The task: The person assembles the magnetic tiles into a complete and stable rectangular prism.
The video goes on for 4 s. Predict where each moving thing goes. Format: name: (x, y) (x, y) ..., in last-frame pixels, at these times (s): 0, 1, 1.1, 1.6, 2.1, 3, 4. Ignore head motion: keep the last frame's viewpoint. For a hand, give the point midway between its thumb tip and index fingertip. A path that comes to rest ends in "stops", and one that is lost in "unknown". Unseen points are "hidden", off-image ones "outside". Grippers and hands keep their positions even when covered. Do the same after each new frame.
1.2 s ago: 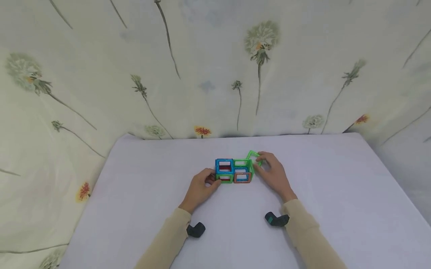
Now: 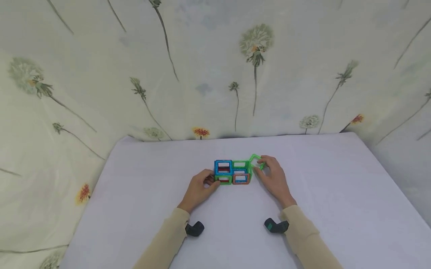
green square magnetic tile: (257, 162) (258, 158) (258, 158) (252, 160) (245, 163) (241, 165) (242, 166)
right hand: (263, 164) (266, 161) (265, 161) (260, 163) (254, 167) (249, 169) (260, 160)

